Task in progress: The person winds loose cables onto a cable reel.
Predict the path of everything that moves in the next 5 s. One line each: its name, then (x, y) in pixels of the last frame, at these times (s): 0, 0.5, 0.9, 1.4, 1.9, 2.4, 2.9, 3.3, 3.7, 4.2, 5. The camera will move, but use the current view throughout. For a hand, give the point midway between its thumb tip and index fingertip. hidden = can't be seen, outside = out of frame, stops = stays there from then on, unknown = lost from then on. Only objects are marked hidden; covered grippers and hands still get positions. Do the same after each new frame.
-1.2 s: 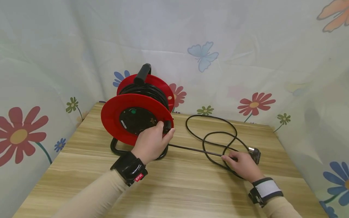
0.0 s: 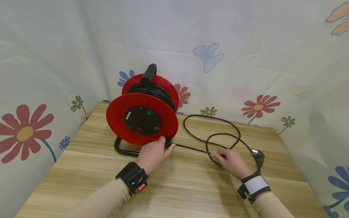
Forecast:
left hand: (172, 146) (171, 148) (170, 148) (168, 149) (164, 151) (162, 151) (159, 151) stops
right hand: (217, 156) (215, 156) (213, 156) (210, 152) (206, 152) (204, 152) (201, 152) (208, 154) (224, 151) (238, 151) (235, 154)

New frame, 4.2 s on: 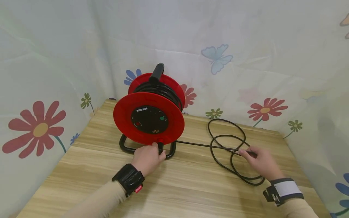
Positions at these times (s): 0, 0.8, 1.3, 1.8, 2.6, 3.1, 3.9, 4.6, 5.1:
left hand: (163, 152) (162, 152) (159, 152) (157, 152) (154, 152) (151, 152) (147, 149) (146, 147) (142, 149)
right hand: (243, 154) (240, 157) (238, 158) (236, 159) (232, 161) (230, 161) (224, 159) (223, 158) (220, 158)

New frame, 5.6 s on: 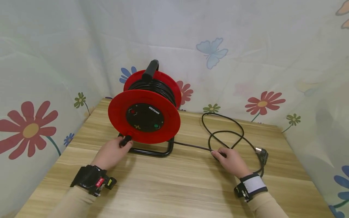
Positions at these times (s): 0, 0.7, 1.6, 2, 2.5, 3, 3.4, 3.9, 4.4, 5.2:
left hand: (133, 144) (132, 144) (126, 139) (124, 138) (123, 136) (121, 134) (121, 134) (122, 134) (121, 133) (117, 126)
right hand: (216, 154) (215, 154) (214, 155) (214, 156) (214, 156) (216, 156) (223, 155) (234, 154) (231, 156) (223, 158)

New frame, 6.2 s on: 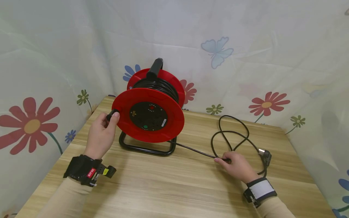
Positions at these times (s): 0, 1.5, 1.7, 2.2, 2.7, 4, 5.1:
black power cable with plug: (232, 149) (232, 149) (232, 148) (228, 148) (228, 148) (240, 156) (239, 157)
left hand: (120, 119) (123, 114) (125, 112) (131, 107) (132, 107) (130, 106) (136, 105)
right hand: (220, 161) (221, 159) (219, 159) (213, 159) (213, 159) (244, 157) (237, 158)

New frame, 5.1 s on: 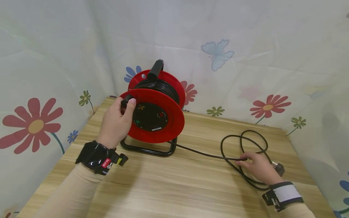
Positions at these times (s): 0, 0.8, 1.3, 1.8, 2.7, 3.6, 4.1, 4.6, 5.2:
black power cable with plug: (240, 159) (240, 153) stops
left hand: (136, 106) (138, 105) (141, 105) (145, 105) (156, 107) (161, 108) (161, 109) (163, 110) (171, 114)
right hand: (238, 159) (236, 156) (237, 154) (233, 157) (228, 158) (225, 158) stops

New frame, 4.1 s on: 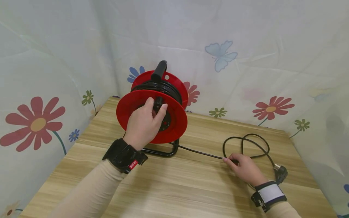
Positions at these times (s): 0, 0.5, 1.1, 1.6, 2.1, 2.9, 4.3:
black power cable with plug: (243, 153) (242, 152) (243, 153) (242, 152) (242, 152) (243, 151) (251, 165)
left hand: (164, 110) (166, 111) (174, 115) (178, 119) (179, 119) (182, 123) (183, 139)
right hand: (226, 160) (225, 160) (227, 161) (225, 160) (226, 161) (228, 159) (234, 157)

